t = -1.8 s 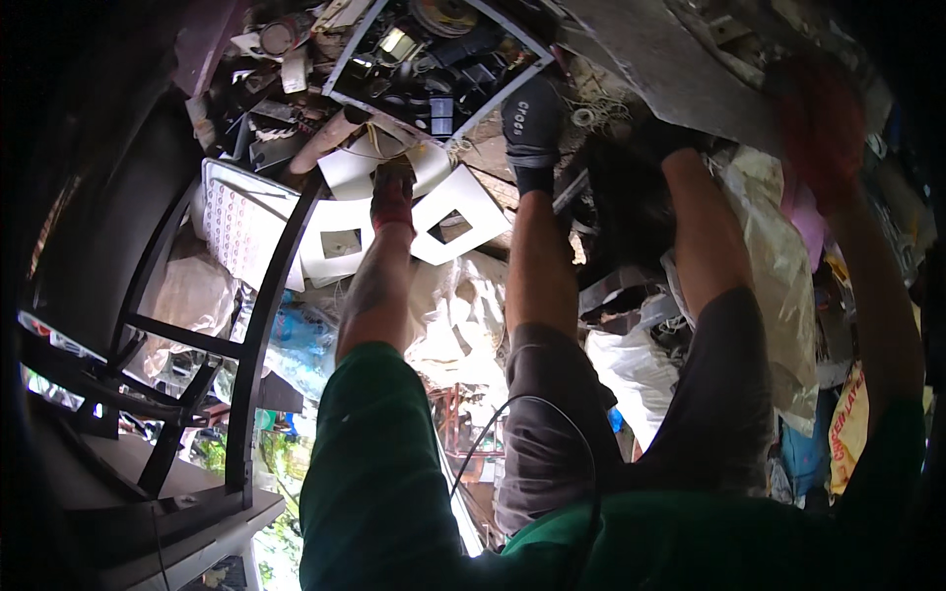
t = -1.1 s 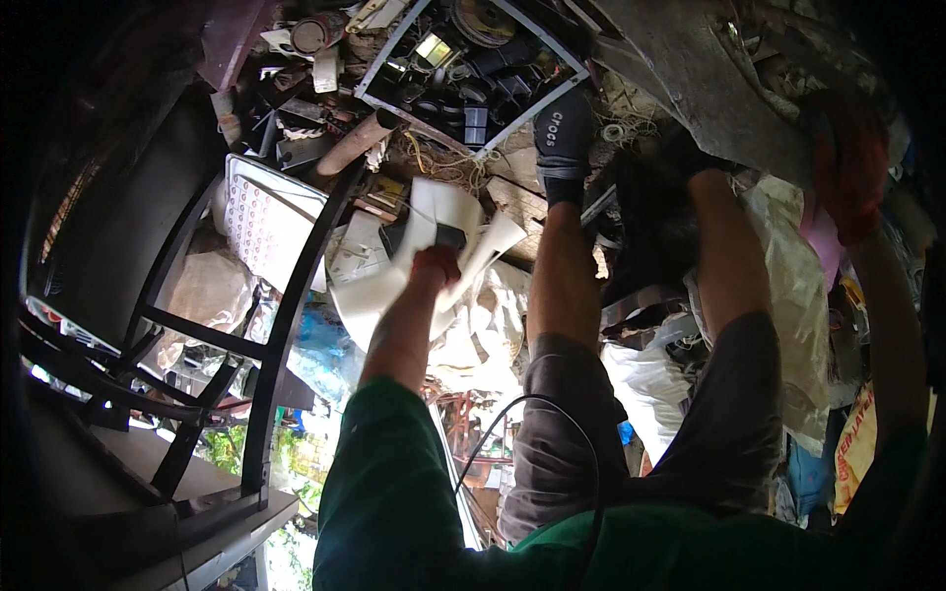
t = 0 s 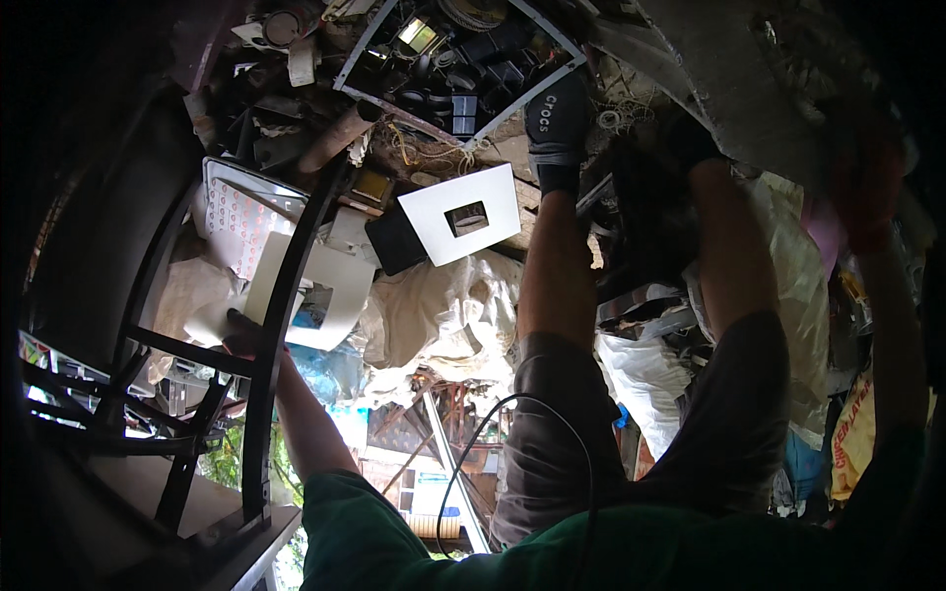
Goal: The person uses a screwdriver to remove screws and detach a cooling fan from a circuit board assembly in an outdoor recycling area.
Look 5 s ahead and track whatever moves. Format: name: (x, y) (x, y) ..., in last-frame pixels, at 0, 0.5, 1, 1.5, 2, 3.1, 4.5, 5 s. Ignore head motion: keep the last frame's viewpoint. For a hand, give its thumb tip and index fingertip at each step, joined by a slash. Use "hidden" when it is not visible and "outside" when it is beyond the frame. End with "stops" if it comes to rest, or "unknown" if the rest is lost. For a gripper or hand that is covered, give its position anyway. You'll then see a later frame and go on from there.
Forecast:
white square panel with cutout: (310, 291) (243, 213) (250, 163) stops
white square panel with cutout: (214, 325) (199, 306) (206, 271) (206, 271) (206, 271) (206, 271) (206, 271) hidden
white square panel with cutout: (463, 216) (463, 216) (466, 215) (478, 206) (478, 260) (230, 308) stops
left hand: (248, 305)/(248, 301) (270, 271)/(266, 271) (450, 211)/(410, 219) (481, 217)/(447, 179) (453, 254)/(449, 243) (523, 222)/(510, 218) outside outside

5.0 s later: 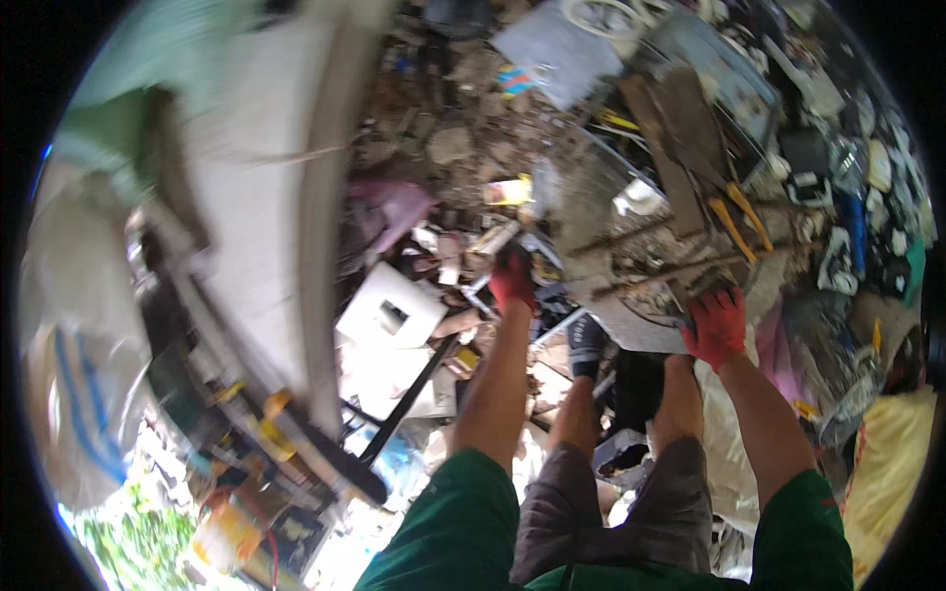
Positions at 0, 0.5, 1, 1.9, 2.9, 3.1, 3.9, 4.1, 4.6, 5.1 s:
left hand: (510, 247)/(504, 248) (516, 543)/(509, 527) (157, 453)/(139, 412) (817, 248)/(815, 195) (759, 155)/(744, 139) (745, 157)/(727, 144) (765, 170)/(745, 146) stops
right hand: (681, 329)/(687, 301) (686, 316)/(692, 292) (672, 318)/(686, 297) (654, 320)/(665, 295) (639, 315)/(642, 306) (647, 319)/(651, 312) (650, 336)/(653, 319) (697, 338)/(696, 315) (752, 318)/(744, 313) (748, 298)/(746, 295)

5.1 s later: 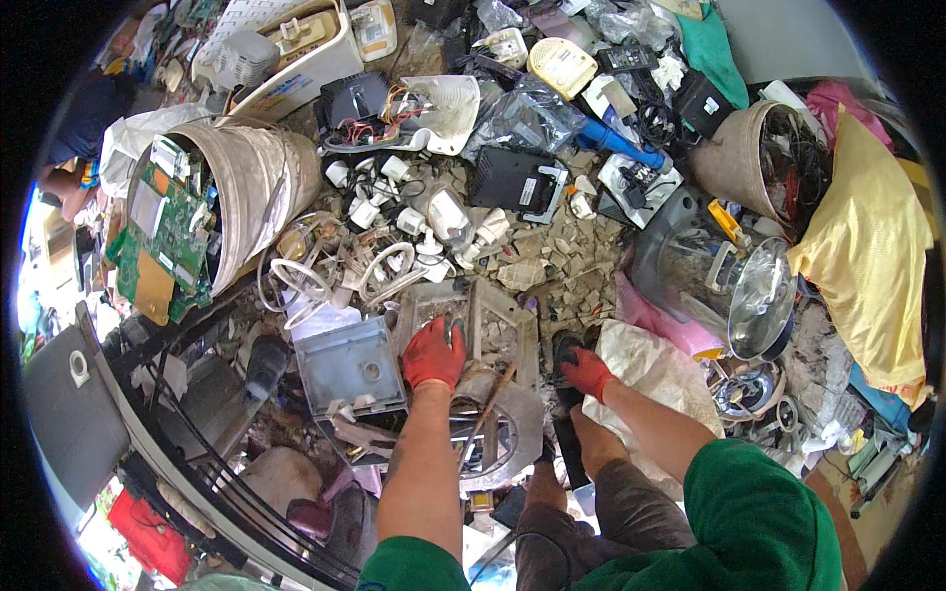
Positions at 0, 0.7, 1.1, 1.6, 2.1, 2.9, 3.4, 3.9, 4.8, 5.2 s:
gray cooling fan and circuit board assembly: (362, 146) (362, 146) (361, 152) (457, 249) (487, 264) (534, 312) (501, 368) (473, 381) (515, 424) (522, 409)
white vented plastic casing with transformer: (430, 114) (435, 107) (438, 129) (515, 236) (535, 232) (565, 273) (571, 316) (562, 331) (580, 381) (615, 373)
left hand: (456, 328)/(438, 321) (463, 328)/(450, 329) (464, 330)/(451, 325) (462, 325)/(445, 317) (457, 323)/(440, 314) (451, 320)/(433, 310) (442, 314)/(435, 305) (402, 396)/(421, 354) (515, 490)/(501, 471) (530, 484)/(511, 474)
right hand: (561, 364)/(569, 349) (435, 166)/(449, 128) (443, 174)/(451, 153) (536, 303)/(540, 291) (515, 266)/(500, 275) (572, 337)/(566, 306) (554, 412)/(562, 350) (527, 427)/(529, 369) (570, 442)/(557, 415) (573, 442)/(575, 404)

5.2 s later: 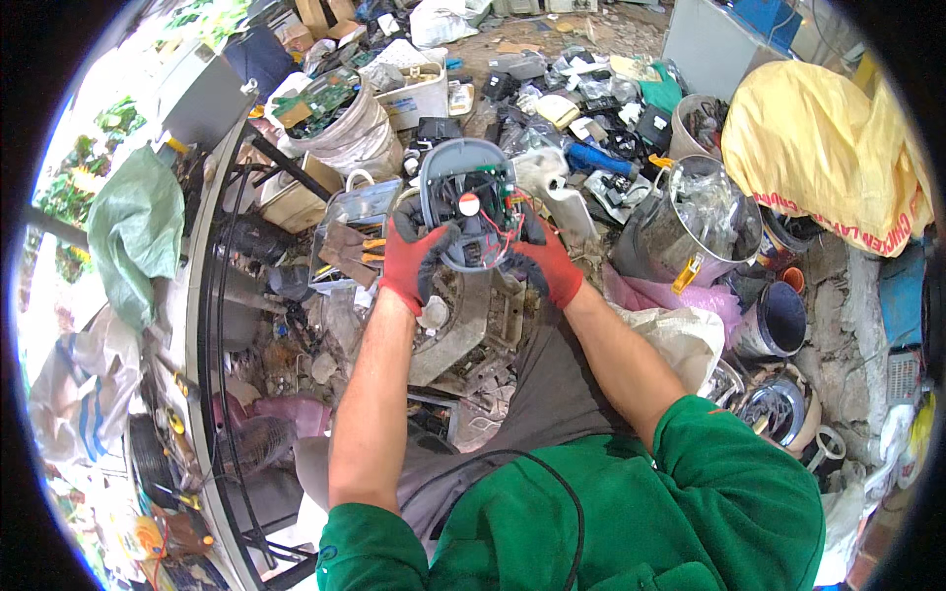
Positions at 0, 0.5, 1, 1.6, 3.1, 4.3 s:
gray cooling fan and circuit board assembly: (470, 204) (404, 223) (355, 381) (361, 364) (369, 355) (369, 353)
white vented plastic casing with transformer: (550, 192) (501, 201) (432, 345) stops
left hand: (452, 228)/(439, 201) (374, 244)/(372, 199) (332, 408)/(329, 381) (340, 374)/(344, 362) (381, 372)/(360, 332) (377, 383)/(363, 336)
right hand: (510, 246)/(513, 204) (477, 277)/(478, 204) (466, 351)/(452, 333) (454, 281)/(448, 270) (465, 292)/(450, 280) (472, 310)/(471, 303)

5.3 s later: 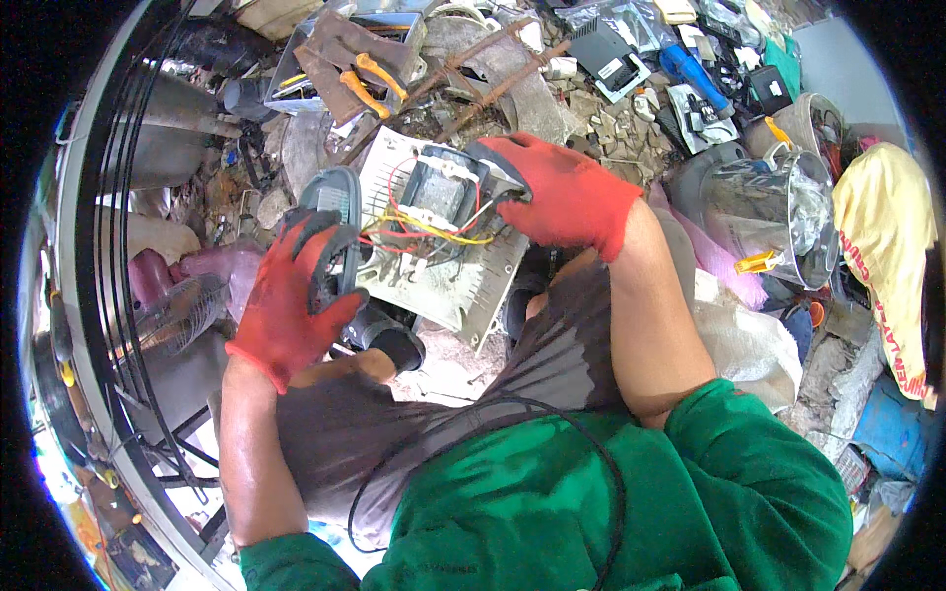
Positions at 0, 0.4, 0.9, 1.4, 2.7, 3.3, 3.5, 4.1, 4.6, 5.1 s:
gray cooling fan and circuit board assembly: (331, 236) (324, 235) (316, 223) (325, 247) hidden hidden hidden hidden (322, 264) (301, 261)
white vented plastic casing with transformer: (439, 229) (433, 223) (453, 222) (442, 249) (442, 249) (442, 249) (442, 249) (442, 249) (442, 249) (451, 278)
black and orange screwdriver: hidden hidden hidden hidden (123, 559) hidden hidden hidden (396, 432) (438, 312)
left hand: (346, 302)/(337, 226) (346, 324)/(335, 253) (317, 314)/(303, 238) (275, 272)/(260, 231) (279, 282)/(257, 223) (320, 272)/(306, 212) (311, 273)/(294, 202) (287, 279)/(277, 220) (304, 306)/(290, 245) (459, 269)/(472, 223)
right hand: (511, 203)/(480, 148) (473, 172)/(468, 131) (484, 166)/(479, 150) (511, 109)/(497, 87) (159, 538)/(142, 546) (127, 496)/(131, 509) unknown

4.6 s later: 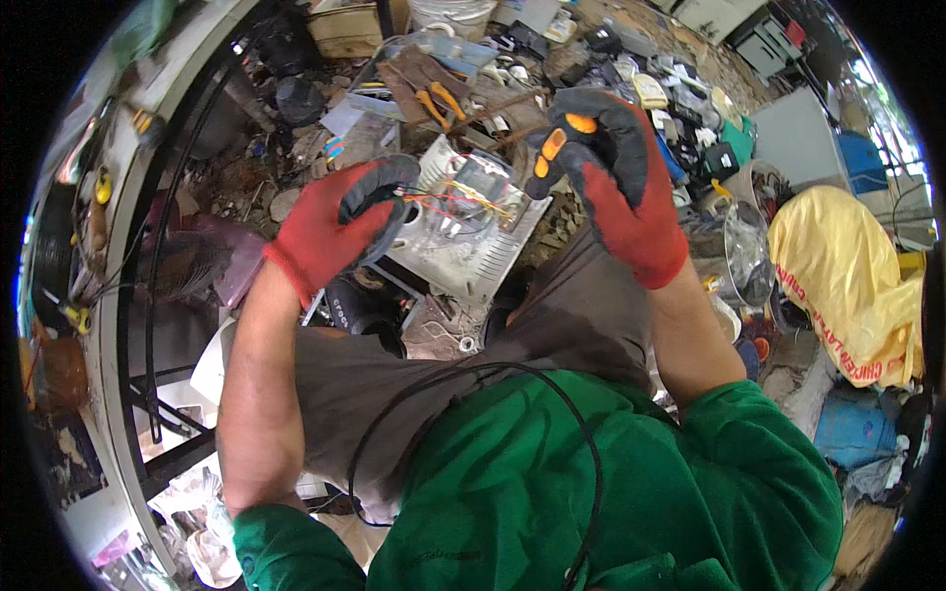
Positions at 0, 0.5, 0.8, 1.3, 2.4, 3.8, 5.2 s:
white vented plastic casing with transformer: (467, 219) (474, 246) (471, 248) (469, 248) (469, 253) (443, 228) (443, 228)
black and orange screwdriver: (554, 151) (509, 201) (499, 203) (502, 199) (491, 210) (474, 206) (494, 223)
left hand: (386, 211)/(388, 168) (488, 230)/(500, 204) (487, 221)/(496, 204) (485, 222)/(496, 203) (480, 224)/(498, 191) (289, 165)/(282, 154) (341, 201)/(347, 191)
right hand: (587, 163)/(583, 100) (536, 217)/(531, 171) (529, 214)/(520, 174) (530, 214)/(524, 168) (520, 227)/(504, 181) (528, 244)/(491, 211) (532, 252)/(516, 205)

